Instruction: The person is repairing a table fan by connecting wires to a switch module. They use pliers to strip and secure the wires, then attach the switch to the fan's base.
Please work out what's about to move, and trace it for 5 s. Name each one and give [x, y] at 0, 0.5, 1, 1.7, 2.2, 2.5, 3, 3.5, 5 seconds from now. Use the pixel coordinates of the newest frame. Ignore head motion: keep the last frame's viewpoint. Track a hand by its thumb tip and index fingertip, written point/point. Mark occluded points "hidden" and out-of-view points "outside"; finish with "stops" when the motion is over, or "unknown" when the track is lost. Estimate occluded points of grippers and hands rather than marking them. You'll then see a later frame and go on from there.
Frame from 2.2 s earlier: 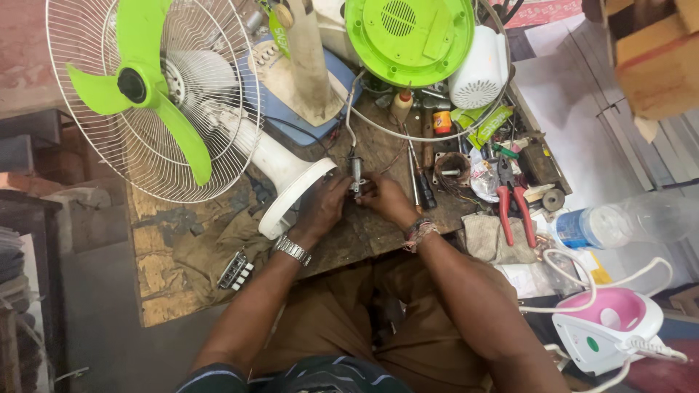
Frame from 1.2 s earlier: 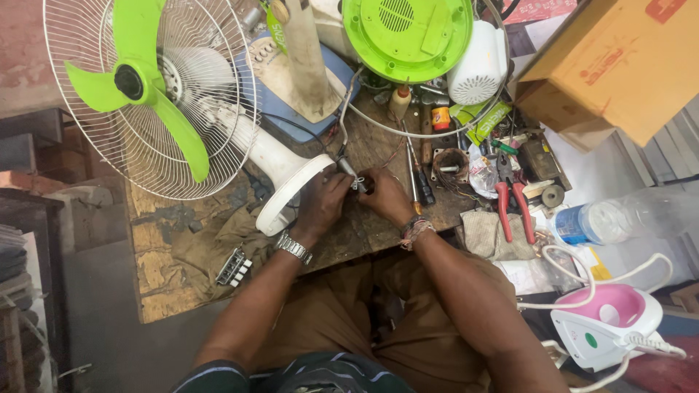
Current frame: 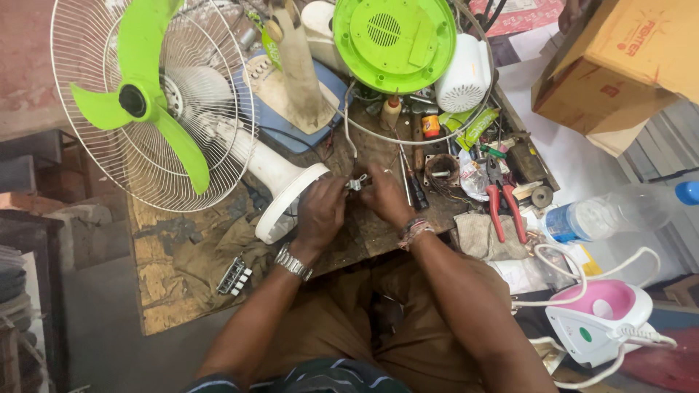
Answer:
push-button switch module with white wire: [355, 183] [336, 202] [351, 198] [360, 181] [355, 166] [357, 169] [361, 188] stops
short grey metal cylinder: [358, 175] [348, 189] [387, 173] [366, 191] [363, 186] [361, 183] [368, 189] [367, 191] [362, 198]
left hand: [344, 192]/[346, 177] [328, 210]/[327, 197] [338, 210]/[344, 194] [346, 183]/[356, 169] [349, 173]/[353, 156] [348, 175]/[354, 156] [347, 188]/[354, 179] [347, 198]/[352, 188] [348, 196]/[359, 179]
right hand: [363, 188]/[358, 162] [351, 204]/[344, 190] [395, 157]/[399, 164] [367, 176]/[364, 180] [342, 213]/[332, 203] [347, 195]/[350, 185] [358, 201]/[357, 183] [355, 203]/[356, 182] [370, 195]/[370, 189]

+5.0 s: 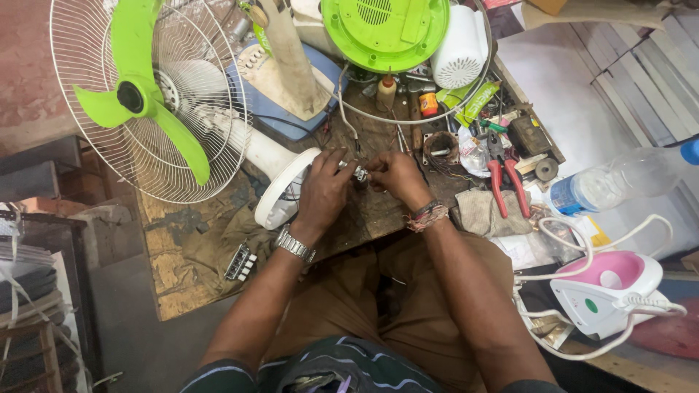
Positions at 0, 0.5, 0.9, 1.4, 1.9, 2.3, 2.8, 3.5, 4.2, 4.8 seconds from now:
push-button switch module with white wire: [357, 172] [360, 169] [353, 187] [346, 196] [333, 213] [333, 212] [339, 204] [353, 178] stops
short grey metal cylinder: [362, 181] [372, 170] [375, 160] [340, 173] [340, 173] [344, 167] [368, 171] [348, 167] stops
left hand: [345, 178]/[355, 161] [350, 177]/[354, 163] [337, 198]/[347, 181] [334, 201]/[342, 189] [321, 215]/[328, 207] [321, 214]/[326, 207] [327, 210]/[332, 199] [343, 181]/[344, 173] [333, 182]/[341, 172] [332, 180]/[342, 173]
right hand: [370, 177]/[369, 172] [363, 183]/[364, 160] [366, 165]/[373, 161] [365, 177]/[362, 162] [354, 195]/[351, 182] [355, 189]/[340, 177] [373, 198]/[365, 186] [367, 189]/[370, 180] [363, 191]/[364, 183] [364, 191]/[363, 183]

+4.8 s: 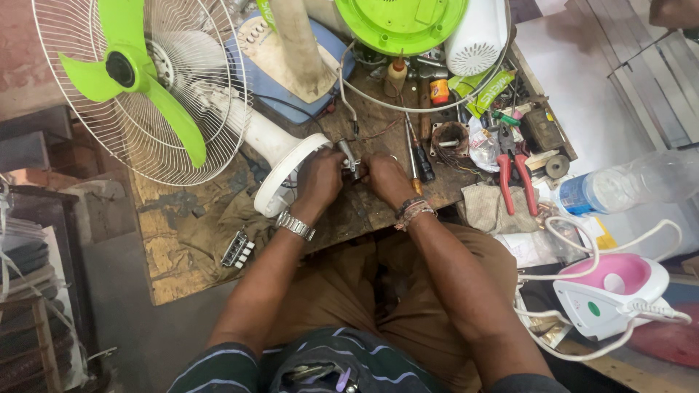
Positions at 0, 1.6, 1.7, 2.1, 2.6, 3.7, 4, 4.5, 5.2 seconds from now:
red-handled pliers: [512, 167] [512, 167] [512, 167] [513, 159] [513, 156] [377, 213] stops
left hand: [334, 167]/[345, 160] [334, 168]/[341, 162] [334, 168]/[340, 162] [336, 168]/[344, 162] [341, 178]/[342, 164] [344, 175]/[350, 156] [344, 172]/[352, 158] [349, 170]/[353, 159] [351, 175]/[355, 164]

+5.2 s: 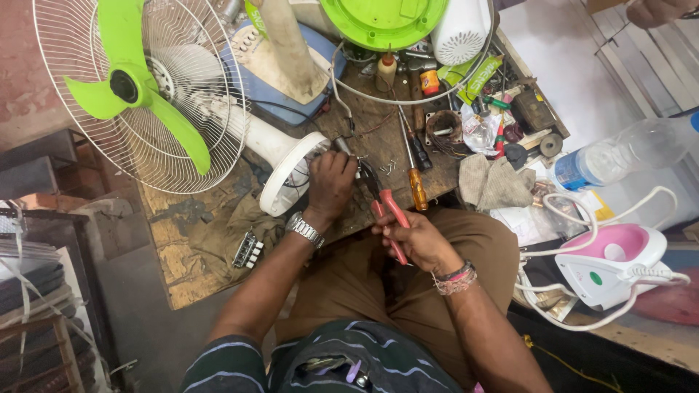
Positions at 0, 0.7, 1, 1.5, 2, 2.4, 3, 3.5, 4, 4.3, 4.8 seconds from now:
red-handled pliers: [382, 204] [395, 189] [386, 189] [394, 193] [393, 192] [383, 201] stops
right hand: [386, 231]/[379, 223] [388, 224]/[387, 204] [386, 224]/[388, 204] [408, 223]/[401, 204] [403, 226]/[399, 204] [394, 235]/[382, 207] [393, 236]/[381, 209] [390, 234]/[380, 216] [389, 228]/[381, 213] [391, 232]/[381, 212] [392, 234]/[382, 208]

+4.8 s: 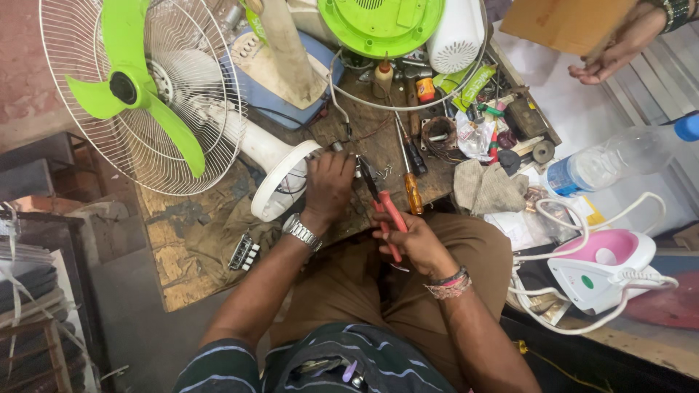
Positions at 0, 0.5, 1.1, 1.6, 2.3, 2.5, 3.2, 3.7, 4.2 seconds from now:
push-button switch module with white wire: [355, 167] [355, 170] [344, 175] [346, 172] stops
short grey metal cylinder: [337, 147] [337, 147] [337, 147] [337, 147] [337, 147] [337, 147] [341, 149] [351, 158] [349, 165]
red-handled pliers: [381, 203] [381, 203] [509, 190] [510, 197] stops
left hand: [349, 172]/[352, 154] [347, 174]/[349, 158] [346, 181]/[342, 169] [342, 179]/[341, 166] [341, 181]/[338, 169] [341, 179]/[338, 167] [335, 178]/[337, 166] stops
right hand: [388, 238]/[378, 212] [381, 235]/[375, 221] [508, 215]/[518, 187] [397, 161]/[393, 140] [350, 186]/[358, 174] [353, 188]/[360, 174] [348, 188]/[361, 172] [369, 180]/[364, 161] [353, 174]/[363, 131]

